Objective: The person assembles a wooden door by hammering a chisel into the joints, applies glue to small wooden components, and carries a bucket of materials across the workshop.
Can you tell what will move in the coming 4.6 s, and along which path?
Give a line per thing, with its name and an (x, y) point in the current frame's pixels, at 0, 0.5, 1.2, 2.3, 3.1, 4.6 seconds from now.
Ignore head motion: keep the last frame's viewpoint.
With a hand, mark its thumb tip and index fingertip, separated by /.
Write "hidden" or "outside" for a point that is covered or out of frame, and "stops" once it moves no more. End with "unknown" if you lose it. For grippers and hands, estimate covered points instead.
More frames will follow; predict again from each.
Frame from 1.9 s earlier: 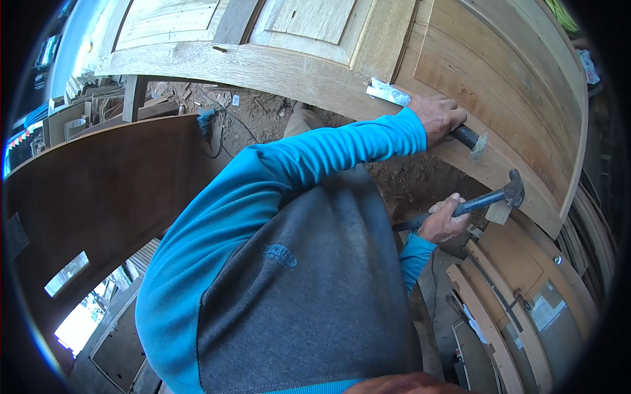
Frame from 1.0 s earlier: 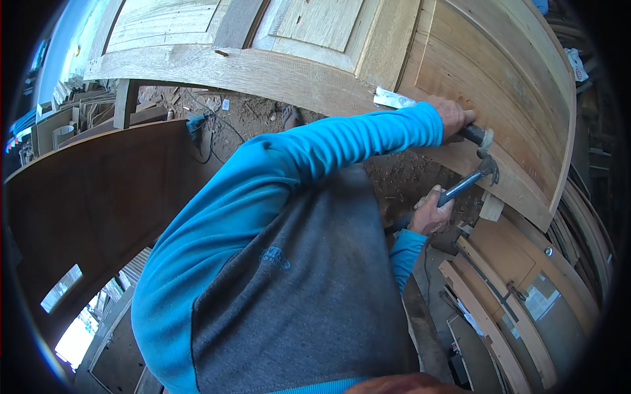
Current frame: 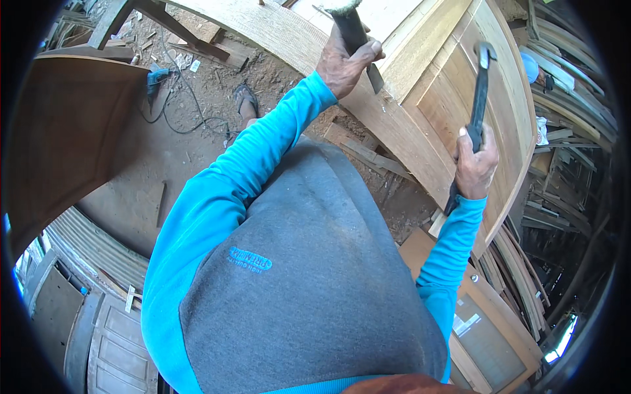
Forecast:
claw hammer with dark handle: (478, 110) outside (339, 9) (430, 154) (388, 169) outside
wide chisel with black handle: (357, 41) (349, 52) (350, 60) (332, 36) (323, 51) outside
left hand: (373, 45)/(363, 29) (364, 53)/(355, 40) (369, 61)/(359, 48) (349, 58)/(342, 41) (336, 69)/(335, 56) outside
right hand: (464, 130)/(469, 128) (462, 3)/outside (385, 1)/outside (413, 165)/(413, 167) (370, 144)/(365, 148) outside

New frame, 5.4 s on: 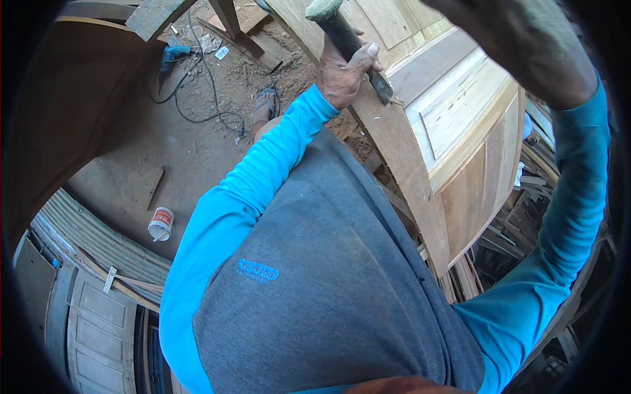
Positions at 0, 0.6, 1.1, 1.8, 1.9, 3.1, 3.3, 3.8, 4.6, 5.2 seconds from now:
claw hammer with dark handle: (508, 68) (522, 26) (402, 222) (218, 229) (211, 230) (218, 256) (216, 268) (194, 294) (186, 301) (186, 301)
wide chisel with black handle: (350, 47) (339, 44) (425, 158) (432, 70) (433, 69) (307, 288) (299, 297) (248, 318) (212, 320) (222, 313)
left hand: (372, 50)/(359, 32) (346, 31)/(344, 20) (413, 166)/(421, 150) (431, 94)/(428, 77) (431, 88)/(429, 72) (301, 281)/(304, 281) (296, 290)/(297, 293) (249, 313)/(248, 315) (215, 315)/(211, 318) (228, 308)/(223, 310)
right hand: outside (488, 18)/(502, 14) (396, 226)/(393, 233) (215, 241)/(213, 242) (210, 241)/(208, 240) (223, 266)/(219, 257) (220, 275)/(217, 269) (198, 301)/(195, 299) (216, 239)/(213, 232) (190, 235)/(190, 228)

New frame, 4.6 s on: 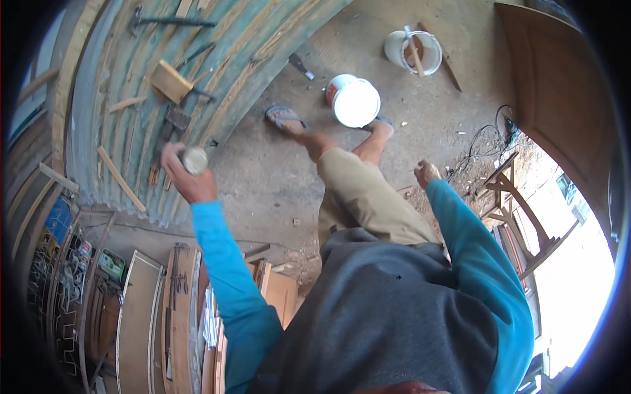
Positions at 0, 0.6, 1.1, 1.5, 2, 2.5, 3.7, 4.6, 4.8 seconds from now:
wide chisel with black handle: (189, 160) (282, 211) (252, 108) (219, 1) outside outside stops
small white glue bottle: hidden hidden hidden hidden hidden (429, 54) hidden (484, 326) (468, 326)
small white glue bottle: hidden hidden hidden hidden hidden (422, 63) (490, 299) (502, 320) (488, 326)
left hand: (195, 155)/(182, 147) (292, 216)/(283, 206) (260, 110)/(255, 88) (230, 3)/outside outside (317, 88)/(298, 70) unknown
right hand: (415, 169)/(419, 163) (448, 147)/(448, 144) (424, 70)/(423, 71) (404, 65)/(410, 69) (404, 57)/(408, 56) (427, 55)/(428, 57) (498, 295)/(506, 281) (504, 330)/(514, 314) (500, 341)/(504, 318)

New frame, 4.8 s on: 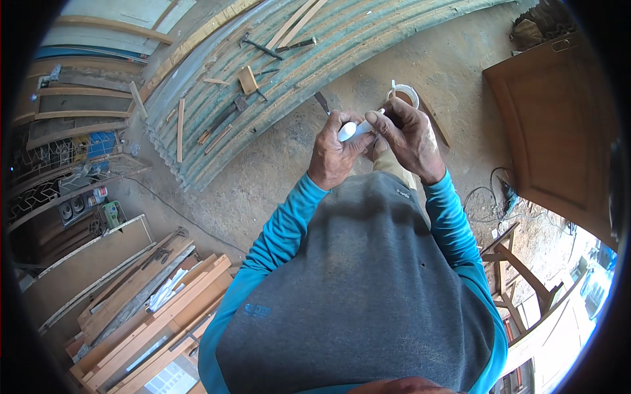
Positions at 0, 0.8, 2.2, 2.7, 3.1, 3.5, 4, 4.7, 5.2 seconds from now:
small white glue bottle: (347, 131) (337, 150) (280, 155) (290, 112) (298, 91) (245, 93) (268, 75) (359, 73) (248, 110)
small white glue bottle: (364, 126) (357, 148) (297, 166) (306, 112) (310, 82) (228, 103) (246, 70) (336, 69) (237, 123)
left hand: (369, 135)/(359, 122) (360, 157)/(354, 140) (296, 167)/(307, 159) (312, 117)/(311, 97) (315, 82)/(316, 73) (243, 94)/(247, 86) (259, 66)/(271, 65) (355, 74)/(363, 70) (244, 111)/(253, 105)
right hand: (371, 119)/(382, 123) (363, 141)/(359, 152) (303, 156)/(308, 145) (302, 99)/(313, 97) (311, 68)/(314, 64) (372, 20)/(368, 28) (394, 94)/(391, 85) (478, 130)/(466, 127) (325, 19)/(328, 29)

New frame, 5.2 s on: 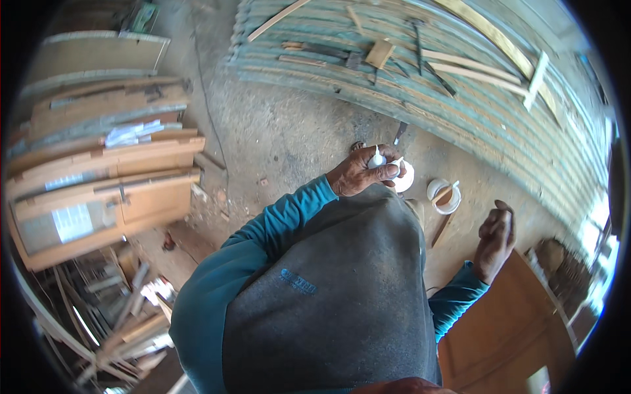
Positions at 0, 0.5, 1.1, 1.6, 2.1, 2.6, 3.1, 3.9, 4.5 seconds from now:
small white glue bottle: (397, 167) (304, 224) (230, 258) (185, 236) (166, 260) (141, 270) (138, 288) (130, 296) (129, 287)
small white glue bottle: (377, 161) (295, 232) (230, 264) (188, 241) (169, 264) (144, 274) (140, 290) (132, 298) (130, 289)
left hand: (395, 169)/(402, 166) (303, 224)/(305, 211) (227, 259)/(230, 251) (183, 237)/(186, 230) (165, 259)/(167, 256) (140, 271)/(142, 268) (136, 286)/(138, 286) (129, 295)/(130, 294) (127, 287)/(129, 286)
right hand: (507, 214)/(497, 203) (420, 155)/(413, 143) (241, 218)/(246, 216) (185, 164)/(183, 161) (128, 229)/(130, 232) (126, 243)/(130, 243) (134, 262)/(136, 263) (132, 263)/(134, 262) (119, 273)/(120, 273)

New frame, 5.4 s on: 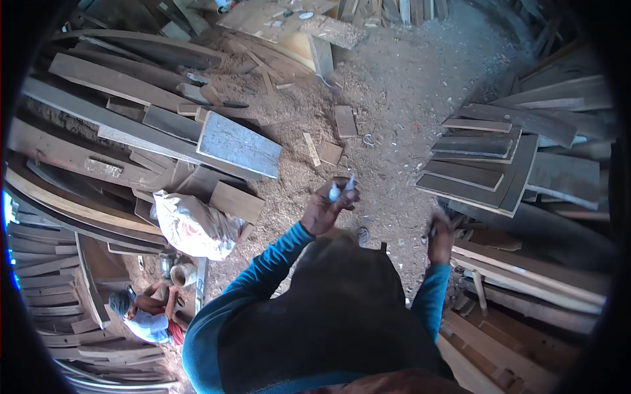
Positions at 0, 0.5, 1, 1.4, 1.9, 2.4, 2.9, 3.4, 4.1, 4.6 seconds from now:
small white glue bottle: (350, 186) (372, 79) (390, 22) (365, 11) (354, 18) (348, 23) (344, 30) stops
small white glue bottle: (334, 193) (364, 82) (385, 24) (363, 13) (355, 21) (352, 24) (349, 31) stops
small chisel with wooden handle: hidden hidden (315, 7) (315, 7) (315, 7) (313, 7) (315, 1) (330, 8) (336, 12) (339, 12)
left hand: (350, 197)/(353, 187) (374, 79)/(372, 78) (392, 23)/(391, 22) (368, 9)/(365, 12) (355, 16)/(352, 21) (348, 20)/(346, 25) (344, 27)/(344, 31) stops
right hand: (436, 220)/(430, 219) (436, 95)/(431, 99) (455, 64)/(454, 68) (397, 0)/(398, 3) (337, 12)/(333, 12) (319, 8)/(313, 8) (315, 7)/(312, 7) (333, 15)/(331, 17) (339, 20)/(337, 21) (340, 20)/(338, 21)

